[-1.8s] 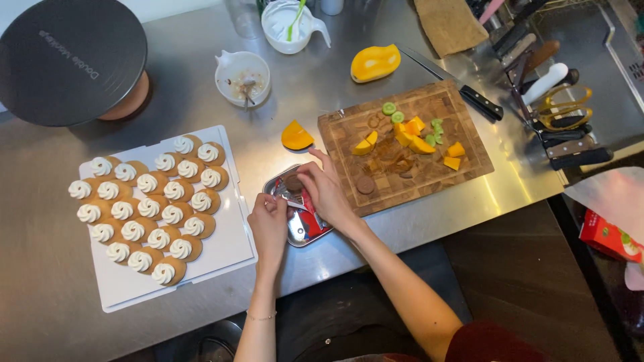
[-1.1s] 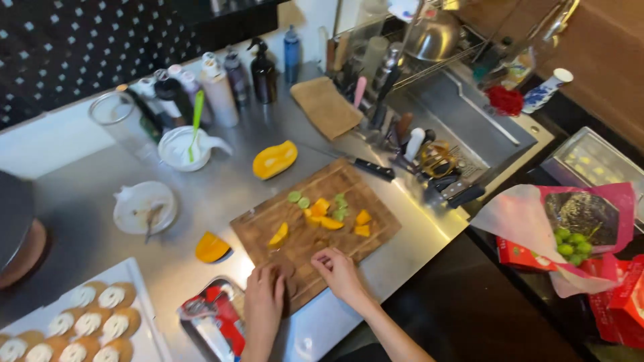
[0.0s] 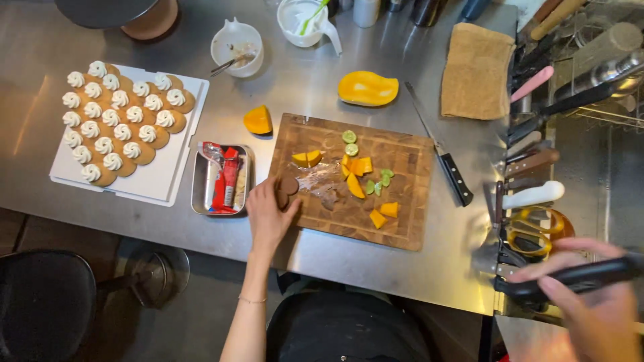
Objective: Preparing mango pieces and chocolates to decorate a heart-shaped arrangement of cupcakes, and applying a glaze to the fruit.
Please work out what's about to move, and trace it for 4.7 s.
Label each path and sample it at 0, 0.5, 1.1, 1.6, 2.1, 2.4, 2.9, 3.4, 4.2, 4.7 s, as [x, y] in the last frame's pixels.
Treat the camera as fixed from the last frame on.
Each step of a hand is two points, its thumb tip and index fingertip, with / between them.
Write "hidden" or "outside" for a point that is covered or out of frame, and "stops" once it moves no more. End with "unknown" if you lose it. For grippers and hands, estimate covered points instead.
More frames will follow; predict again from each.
knife with plain black handle: [563, 282] [303, 200] [294, 199] [288, 194] [270, 209] [266, 212] [263, 209] [406, 208] [370, 254] hidden
chocolate cookie half: hidden hidden hidden hidden [289, 183] [289, 183] [289, 183] [289, 183] [261, 182] [283, 148]
left hand: [296, 200]/[275, 176] [288, 200]/[279, 183] [288, 196]/[286, 184] [286, 204]/[277, 182] [273, 206]/[271, 193] [273, 208]/[272, 194] [272, 208]/[271, 195] [268, 208]/[262, 191] [243, 200]/[218, 170] [65, 183]/[26, 153]
right hand: [558, 262]/[548, 254] [317, 224]/[328, 225] [312, 226]/[326, 236] [311, 222]/[321, 229] [294, 237]/[306, 245] [290, 242]/[303, 252] [288, 233]/[301, 240] [406, 235]/[425, 238] [265, 194]/[270, 181] [265, 148]/[275, 145]

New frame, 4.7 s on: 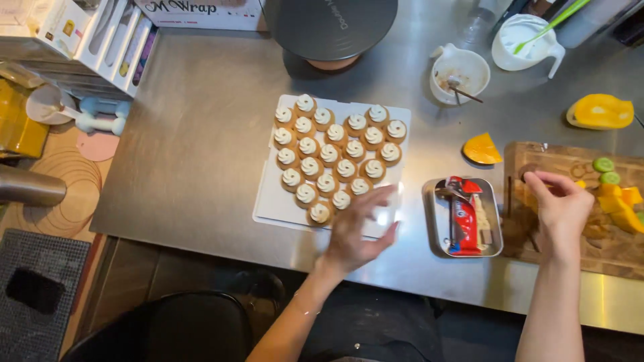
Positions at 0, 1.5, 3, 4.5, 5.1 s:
chocolate cookie half: [527, 175] [336, 109] [330, 103] stops
chocolate cookie half: [547, 216] [547, 216] [566, 237] [298, 146] [293, 145]
left hand: [394, 220]/[381, 191] [242, 199]/[237, 191] [236, 190]/[222, 181] [260, 187]/[251, 176] [257, 191]/[247, 181]
right hand: [522, 176]/[531, 173] [334, 113]/[339, 106] [570, 233]/[590, 226] [306, 150]/[310, 144] [302, 153]/[310, 135]

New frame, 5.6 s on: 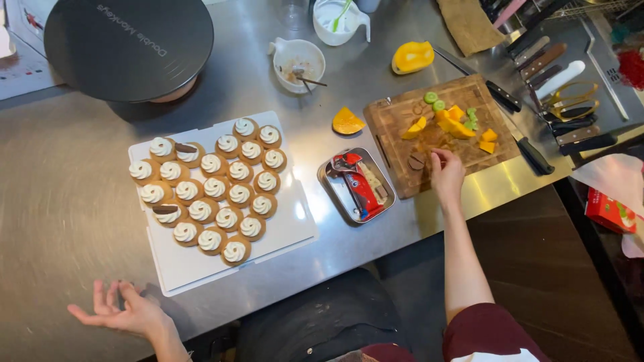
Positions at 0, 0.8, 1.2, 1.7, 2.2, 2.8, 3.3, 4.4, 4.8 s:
chocolate cookie half: [419, 159] [448, 153] [363, 143] [215, 204] [232, 195] [246, 163] [230, 183] [255, 192] [255, 191]
left hand: [122, 289]/[78, 306] [72, 361]/[58, 356] [102, 272]/[78, 270] [210, 213]/[205, 208] [211, 208]/[207, 204] [195, 205]/[191, 202] [226, 200]/[221, 197] [254, 199]/[249, 195] [255, 199]/[251, 195]
right hand: [434, 151]/[435, 148] [454, 152]/[457, 145] [373, 154]/[374, 141] [228, 204]/[219, 195] [240, 196]/[233, 185] [256, 166]/[247, 151] [241, 179]/[231, 167] [263, 193]/[254, 182] [264, 194]/[256, 183]

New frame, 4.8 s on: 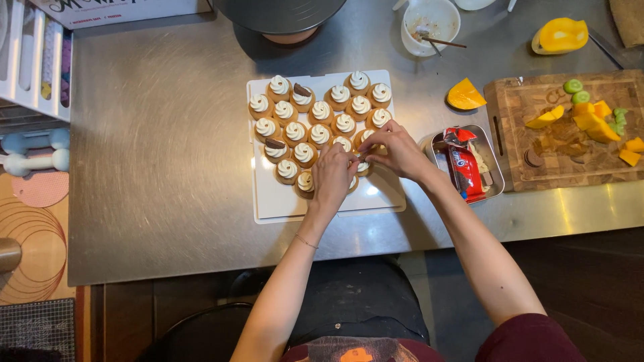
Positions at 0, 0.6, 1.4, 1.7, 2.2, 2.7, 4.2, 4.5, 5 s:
rectangular metal container: [469, 164] [469, 164] [469, 164] [469, 164] [469, 164] [469, 164] [451, 208] [450, 195] [463, 199]
translucent plastic lid: hidden hidden hidden hidden hidden hidden [490, 173] [482, 193] [474, 195]
red cookie packet: [465, 164] [465, 164] [465, 164] [465, 164] [465, 164] [475, 147] [472, 205] [466, 196] [471, 196]
chocolate cookie half: [532, 158] [528, 168] [380, 93] [357, 105] [358, 107] [371, 108] stops
left hand: [357, 165]/[355, 160] [325, 162]/[320, 158] [342, 101]/[337, 94] [352, 108]/[350, 103] [351, 113]/[351, 107] [460, 151]/[446, 104] [461, 183]/[468, 175] [467, 228]/[467, 206] [500, 154]/[464, 171]
right hand: [368, 162]/[363, 150] [523, 166]/[536, 160] [389, 95]/[387, 85] [363, 108]/[360, 99] [363, 111]/[359, 102] [496, 132]/[479, 130] [504, 204]/[497, 200] [506, 213]/[488, 213] [499, 220]/[497, 210]

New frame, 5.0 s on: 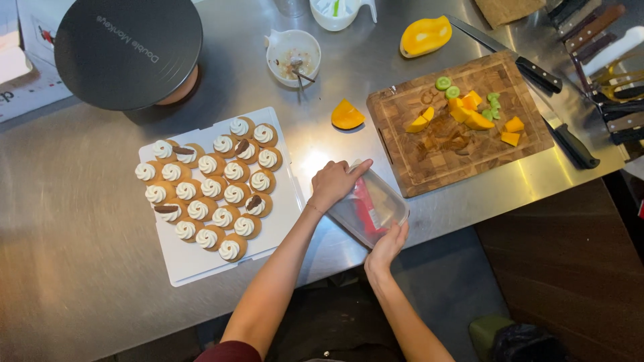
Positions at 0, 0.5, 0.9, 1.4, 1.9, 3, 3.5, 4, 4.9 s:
rectangular metal container: [366, 206] [295, 229] [70, 278] [81, 220] hidden hidden hidden [15, 245] [15, 245]
translucent plastic lid: [366, 205] [303, 223] [85, 273] [90, 219] hidden hidden hidden [11, 244] [11, 244]
red cookie packet: [365, 206] [287, 232] [66, 278] [74, 217] hidden hidden hidden [16, 244] [16, 244]
long brown fan brush: [304, 75] [304, 75] [304, 75] [304, 54] [304, 32] [627, 163] [631, 97] [347, 117] [340, 57]
small green grape piece: hidden hidden hidden hidden hidden [474, 107] [474, 99] [274, 190] [221, 216]
left hand: [370, 165]/[350, 184] [234, 229]/[232, 226] outside/[24, 302] [14, 248]/[41, 242] unknown
right hand: [396, 223]/[397, 211] [319, 180]/[308, 192] [197, 167]/[200, 151] [305, 43]/[312, 46] [297, 26]/[301, 37] outside/[643, 172] outside [335, 109]/[339, 128] [340, 46]/[340, 55]

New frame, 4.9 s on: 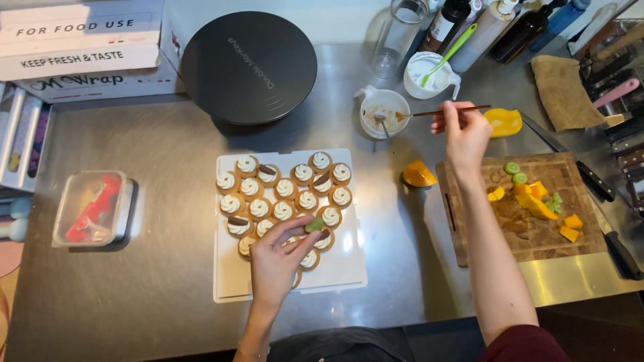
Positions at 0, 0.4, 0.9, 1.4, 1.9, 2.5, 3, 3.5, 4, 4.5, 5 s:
long brown fan brush: [443, 112] [431, 123] [430, 129] [483, 126] [378, 218] [345, 238] [415, 244] [430, 243] [606, 302] outside outside
small green grape piece: [315, 225] [314, 220] [318, 221] [323, 217] [319, 253] [283, 285] [230, 225] [233, 227] [225, 233] stops
white glaze cup with spoon: [384, 113] [398, 132] [402, 139] [397, 144] stops
left hand: [316, 238]/[309, 217] [318, 231]/[311, 213] [322, 229]/[316, 212] [323, 230]/[318, 211] [313, 272]/[312, 249] [273, 303]/[272, 285] [227, 235]/[222, 228] [229, 235]/[225, 229] [199, 239]/[183, 225] [548, 191]/[550, 189] [520, 197]/[525, 195]
right hand: [448, 103]/[443, 111] [429, 116]/[427, 127] [421, 127]/[428, 133] [497, 118]/[477, 131] [382, 204]/[376, 213] [353, 214]/[353, 227] [447, 234]/[426, 249] [466, 240]/[443, 251] outside/[624, 322] outside outside

